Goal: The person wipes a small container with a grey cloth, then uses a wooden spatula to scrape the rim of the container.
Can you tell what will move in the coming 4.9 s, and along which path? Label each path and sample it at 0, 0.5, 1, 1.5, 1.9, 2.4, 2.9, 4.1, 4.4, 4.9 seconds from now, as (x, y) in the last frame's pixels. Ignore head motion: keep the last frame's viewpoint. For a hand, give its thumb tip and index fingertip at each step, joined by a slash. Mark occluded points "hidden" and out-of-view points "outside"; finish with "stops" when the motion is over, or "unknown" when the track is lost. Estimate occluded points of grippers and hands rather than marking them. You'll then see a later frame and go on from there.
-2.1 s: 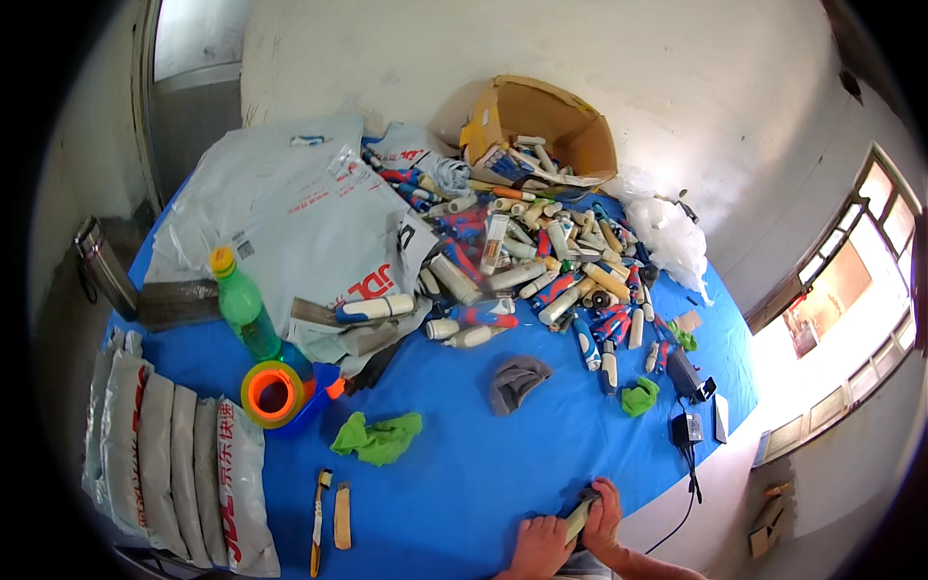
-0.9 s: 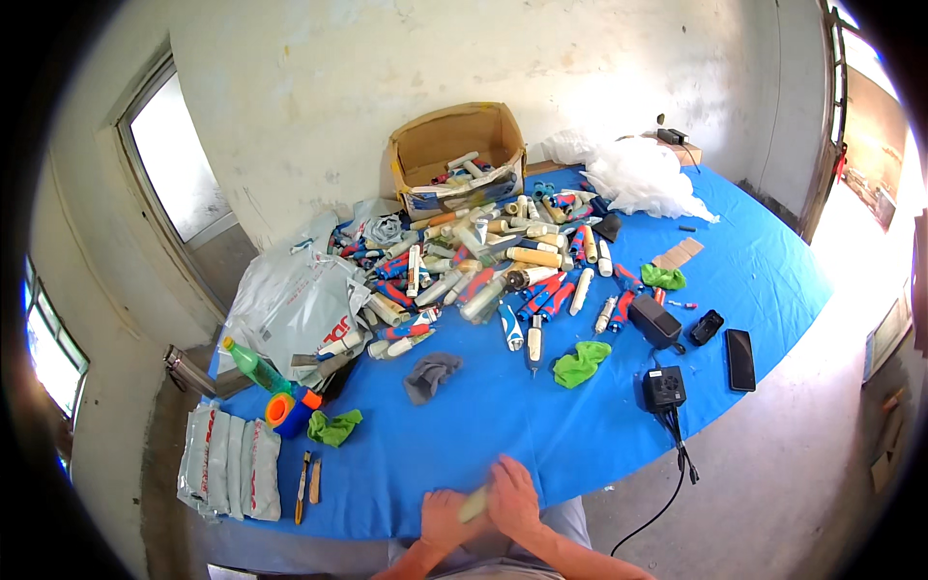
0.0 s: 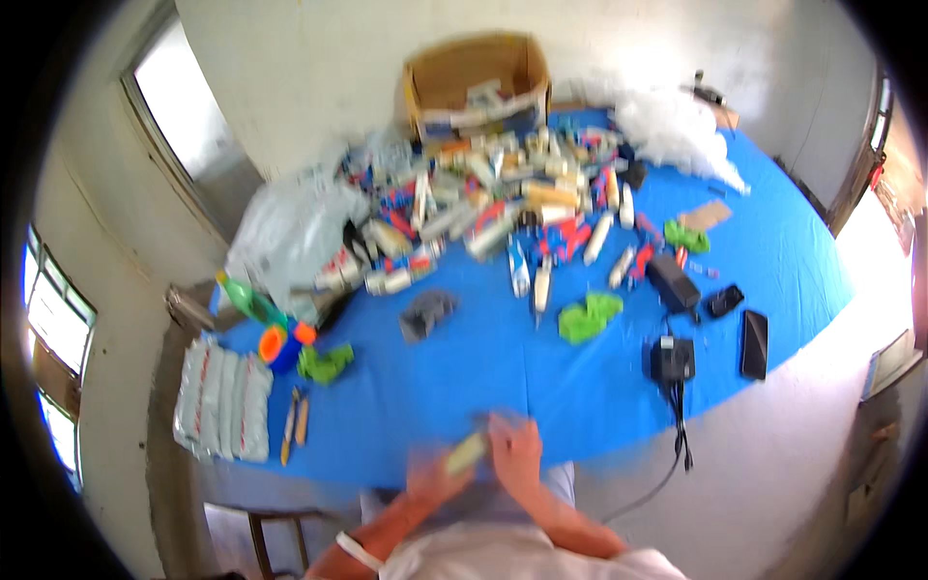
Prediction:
pale yellow tube-shaped container: (467, 452) (475, 445) (474, 447) (480, 445) (477, 451) (483, 446) (492, 441) stops
small dark grey cloth: hidden (487, 426) (473, 426) (477, 423) (467, 432) (485, 425) (512, 412) (577, 389) stops
flat wooden spatula: (302, 420) (302, 420) (302, 420) (302, 420) (302, 420) (302, 420) (302, 420) (302, 420) (299, 424) (386, 433)
left hand: (468, 466)/(451, 456) (473, 457)/(456, 454) (472, 455)/(457, 452) (478, 457)/(460, 452) (480, 458)/(462, 453) (482, 459)/(463, 454) (485, 460)/(466, 453) (493, 454)/(476, 452) (492, 455)/(474, 454) (487, 454)/(467, 454)
right hand: (492, 426)/(493, 418) (493, 437)/(495, 427) (485, 427)/(487, 414) (485, 430)/(486, 422) (485, 427)/(488, 418) (501, 420)/(505, 413) (523, 421)/(524, 409) (310, 416)/(329, 405) (307, 420)/(324, 409) (310, 418)/(313, 413)

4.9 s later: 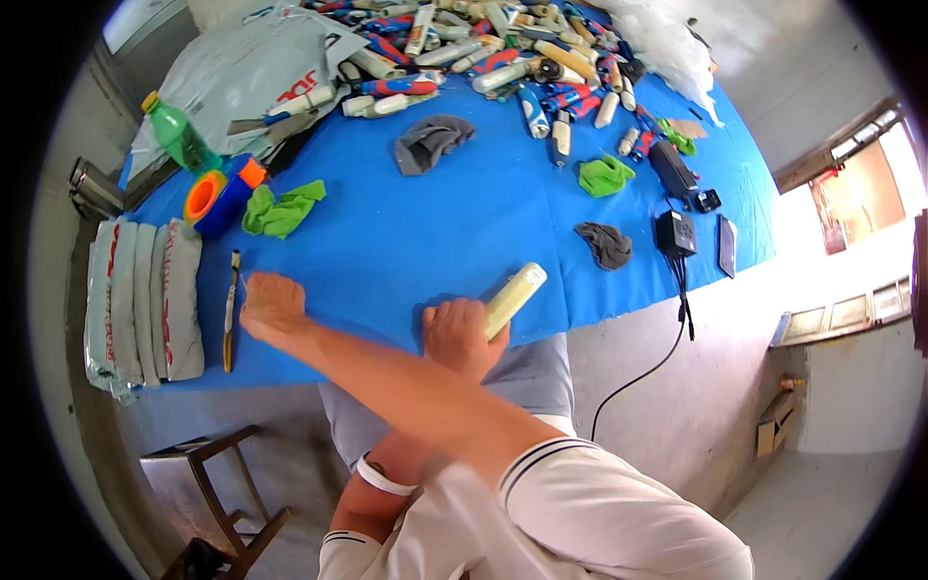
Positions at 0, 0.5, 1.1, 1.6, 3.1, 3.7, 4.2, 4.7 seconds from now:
pale yellow tube-shaped container: (512, 299) (500, 310) (493, 308) stops
flat wooden spatula: (387, 300) (563, 283) (552, 287) (548, 285) (546, 283) (545, 282) (542, 289) (544, 282)
right hand: (254, 302)/(256, 295) (560, 290)/(556, 291) (552, 293)/(546, 294) (547, 292)/(543, 288) stops

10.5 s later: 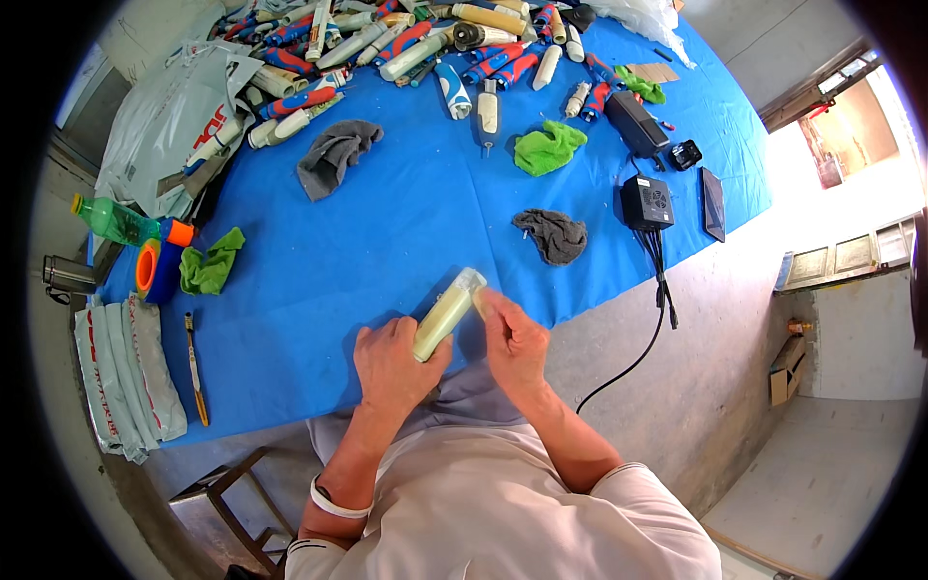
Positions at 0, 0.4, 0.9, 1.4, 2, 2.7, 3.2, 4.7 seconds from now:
right hand: (489, 307)/(487, 292) (487, 305)/(483, 292) (504, 299)/(501, 284) (499, 307)/(497, 293) (507, 302)/(505, 287) (507, 307)/(506, 291) stops

